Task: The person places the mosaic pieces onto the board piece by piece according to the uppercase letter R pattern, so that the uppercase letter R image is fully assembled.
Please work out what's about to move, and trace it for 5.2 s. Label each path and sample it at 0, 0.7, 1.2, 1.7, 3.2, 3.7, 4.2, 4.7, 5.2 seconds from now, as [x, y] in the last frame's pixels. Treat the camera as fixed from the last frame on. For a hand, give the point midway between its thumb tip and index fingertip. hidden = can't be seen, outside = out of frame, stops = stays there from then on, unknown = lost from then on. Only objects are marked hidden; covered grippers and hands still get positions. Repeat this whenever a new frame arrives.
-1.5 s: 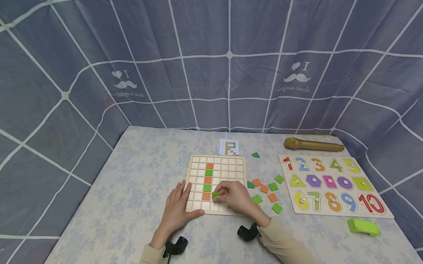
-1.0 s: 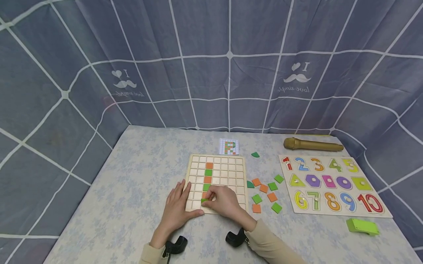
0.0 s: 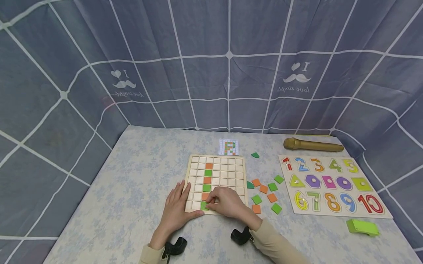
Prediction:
light green square tile: [279, 179] [279, 179] [277, 180] [276, 180] [276, 176] [248, 169] [222, 168] [216, 166] [216, 167]
right hand: [204, 206] [242, 179] [269, 173] [274, 176] [272, 177] [246, 171] [220, 168] [214, 166] [216, 167]

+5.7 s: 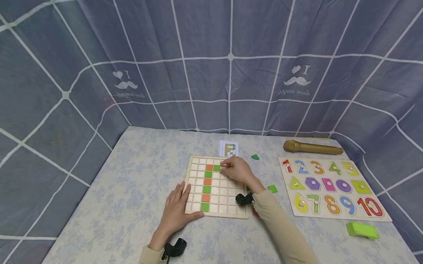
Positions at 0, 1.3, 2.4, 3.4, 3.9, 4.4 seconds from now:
orange square tile: [256, 184] [256, 184] [257, 184] [235, 171] [225, 168] [224, 169]
right hand: [218, 167] [251, 177] [253, 186] [231, 170] [222, 168] [222, 167]

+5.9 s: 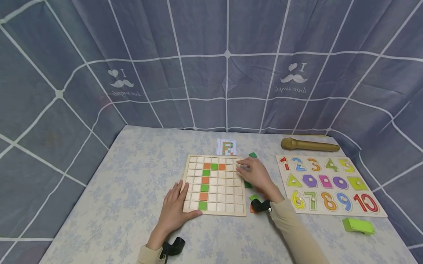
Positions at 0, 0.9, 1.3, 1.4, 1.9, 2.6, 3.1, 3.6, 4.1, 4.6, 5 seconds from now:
dark green quarter-circle tile: [248, 185] [248, 185] [247, 184] [247, 184] [248, 184] [249, 185] [238, 169] [229, 167] stops
right hand: [234, 167] [245, 179] [245, 184] [245, 184] [245, 186] [248, 186] [237, 171] [228, 167] stops

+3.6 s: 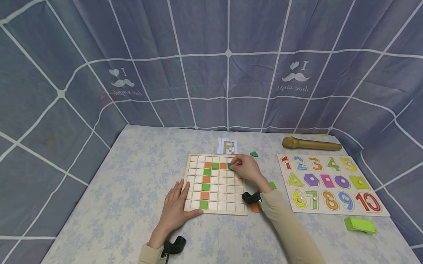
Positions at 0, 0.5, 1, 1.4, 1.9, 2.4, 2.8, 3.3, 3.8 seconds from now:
right hand: [229, 166] [228, 167] [230, 168] [230, 169] [245, 168] [260, 172] [266, 179] [268, 185] [268, 187]

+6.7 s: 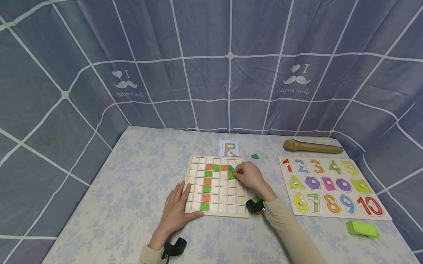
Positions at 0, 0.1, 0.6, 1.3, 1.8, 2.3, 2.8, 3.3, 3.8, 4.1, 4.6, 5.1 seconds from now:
dark green quarter-circle tile: [255, 156] [255, 156] [255, 156] [255, 156] [256, 156] [254, 156] [254, 157] [246, 163] [233, 180] [231, 182] stops
right hand: [231, 175] [230, 176] [230, 175] [247, 154] [252, 154] [253, 155] [251, 157] [246, 165] [233, 179] [230, 182] stops

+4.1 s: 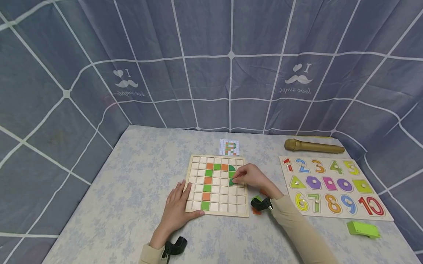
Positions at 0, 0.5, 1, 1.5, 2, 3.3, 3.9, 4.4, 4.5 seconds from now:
right hand: [230, 181] [229, 181] [230, 183] [229, 183] [231, 184] [252, 201] stops

